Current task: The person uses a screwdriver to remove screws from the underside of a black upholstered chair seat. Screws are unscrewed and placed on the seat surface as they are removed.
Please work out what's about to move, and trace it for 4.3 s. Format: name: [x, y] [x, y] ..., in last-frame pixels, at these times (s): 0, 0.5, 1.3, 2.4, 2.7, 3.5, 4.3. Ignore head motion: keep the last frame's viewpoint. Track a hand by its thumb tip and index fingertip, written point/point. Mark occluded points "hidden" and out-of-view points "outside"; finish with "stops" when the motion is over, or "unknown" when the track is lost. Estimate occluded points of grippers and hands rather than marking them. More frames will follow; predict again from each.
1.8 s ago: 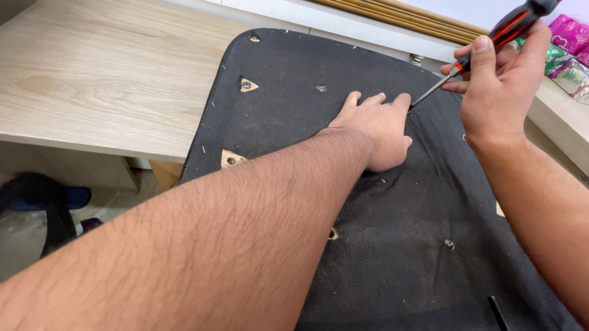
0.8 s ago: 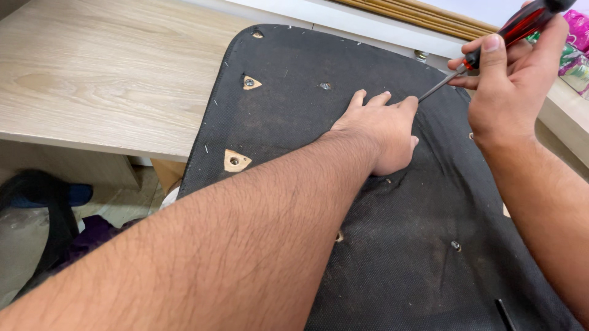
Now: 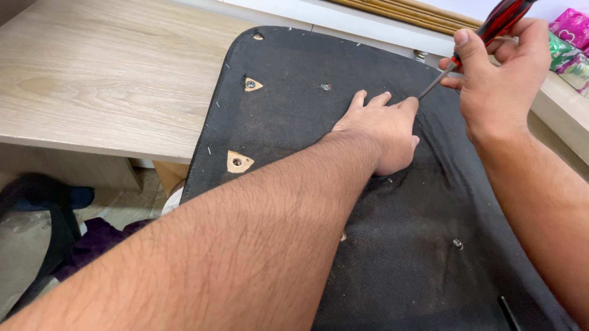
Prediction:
red and black screwdriver: [474, 44] [477, 44] [473, 46] [490, 45] [491, 49] [493, 46] [481, 47]
left hand: [412, 140]/[408, 109] [413, 137]/[408, 106] [416, 138]/[412, 105] [441, 92]/[427, 94] [440, 91]/[431, 94] [415, 105]/[416, 88] [418, 107]/[418, 89]
right hand: [466, 33]/[493, 31] [493, 29]/[490, 15] outside/[507, 14] outside/[529, 10] outside/[524, 3] [452, 73]/[479, 46] [445, 75]/[469, 40]

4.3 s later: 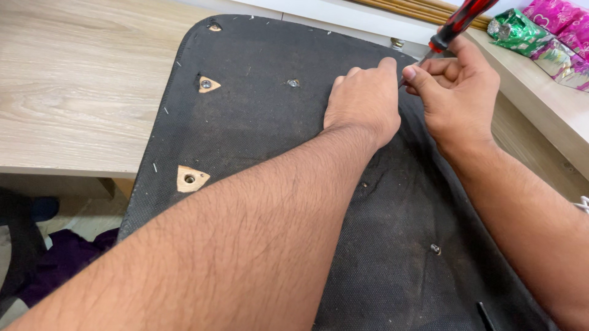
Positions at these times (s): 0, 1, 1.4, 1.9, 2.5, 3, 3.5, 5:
red and black screwdriver: [444, 38] [446, 38] [452, 40] [490, 53] [428, 77] [422, 79] [419, 78] [416, 79]
left hand: [386, 101]/[385, 82] [386, 101]/[385, 81] [386, 100]/[385, 82] [382, 93]/[385, 89] [380, 99]/[376, 86] [381, 105]/[385, 75] [378, 107]/[382, 84] [377, 112]/[380, 87]
right hand: [410, 67]/[432, 31] [418, 69]/[439, 33] [421, 71]/[446, 30] [452, 61]/[471, 46] [414, 88]/[423, 69] [409, 90]/[418, 70] [407, 90]/[416, 69] [404, 92]/[412, 71]

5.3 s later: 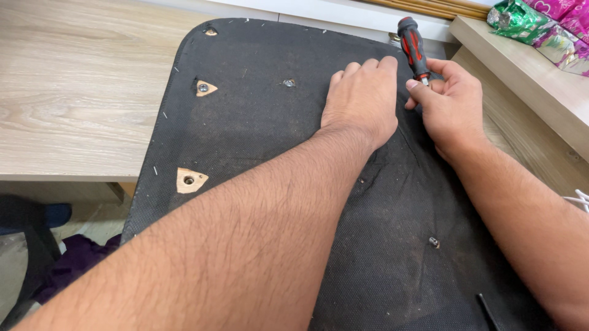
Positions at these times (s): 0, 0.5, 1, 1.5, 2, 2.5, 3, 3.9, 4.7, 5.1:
red and black screwdriver: [421, 74] [420, 74] [416, 78] [409, 78] [398, 79] stops
left hand: [383, 101]/[385, 74] [383, 101]/[380, 89] [387, 95]/[382, 85] [382, 96]/[377, 83] [386, 96]/[378, 86] [384, 103]/[373, 81] [385, 102]/[376, 78] stops
right hand: [409, 86]/[417, 65] [410, 85]/[422, 65] [409, 90]/[419, 74] [410, 91]/[418, 79] [399, 96]/[399, 85] [394, 98]/[400, 87] [392, 100]/[386, 84] [396, 101]/[386, 86] [396, 106]/[392, 94] [395, 99]/[395, 85]

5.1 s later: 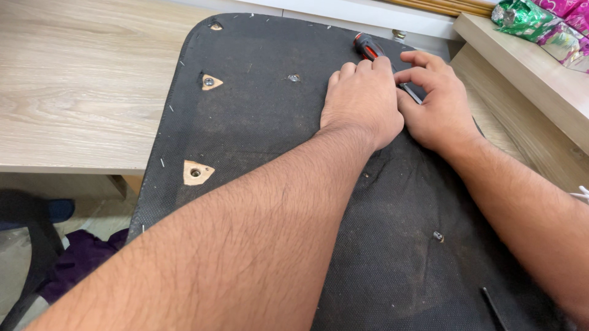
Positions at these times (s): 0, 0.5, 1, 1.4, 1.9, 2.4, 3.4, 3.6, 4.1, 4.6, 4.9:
left hand: [386, 105]/[378, 76] [387, 105]/[377, 74] [393, 102]/[377, 74] [391, 102]/[378, 76] [394, 97]/[379, 76] [389, 100]/[379, 77] [389, 103]/[378, 75] [394, 96]/[379, 75] [387, 107]/[382, 76] [396, 101]/[381, 70] [397, 100]/[382, 72]

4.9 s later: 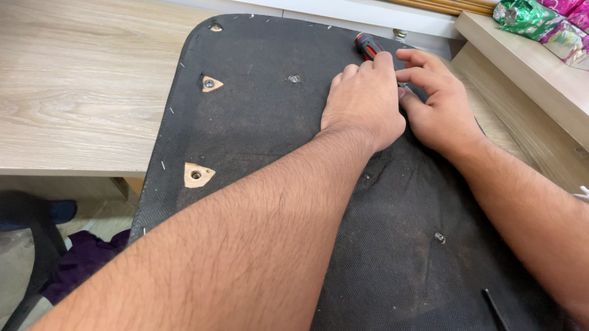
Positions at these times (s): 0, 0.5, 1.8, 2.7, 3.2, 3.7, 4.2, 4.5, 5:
left hand: [397, 99]/[382, 71] [390, 103]/[381, 72] [389, 108]/[381, 74] [387, 109]/[380, 72] stops
right hand: [398, 96]/[391, 79] [399, 95]/[397, 75] [399, 95]/[402, 78] [395, 97]/[401, 88] [393, 97]/[396, 89] [395, 98]/[392, 86] [394, 96]/[401, 89] [393, 96]/[396, 87] [394, 96]/[401, 87]

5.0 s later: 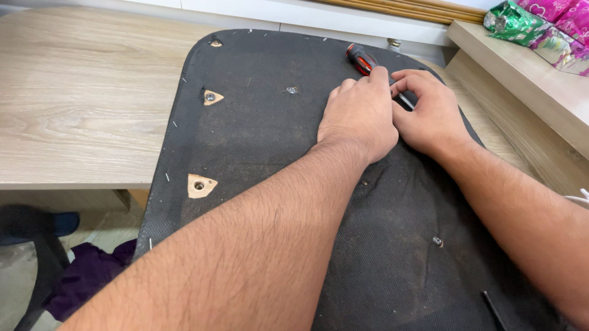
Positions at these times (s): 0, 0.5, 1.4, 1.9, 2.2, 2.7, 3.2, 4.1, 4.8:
left hand: [381, 122]/[379, 86] [383, 116]/[376, 102] [383, 115]/[376, 96] [381, 121]/[375, 104] [393, 123]/[375, 101] [372, 126]/[350, 87] [282, 94]/[285, 83] [288, 87]/[290, 84] [295, 84]/[285, 82]
right hand: [389, 105]/[395, 96] [386, 102]/[391, 95] [387, 106]/[387, 96] [389, 103]/[395, 96] [387, 105]/[389, 97] [381, 103]/[391, 100] [382, 104]/[381, 98] [379, 102]/[389, 102] [381, 98]/[387, 97]

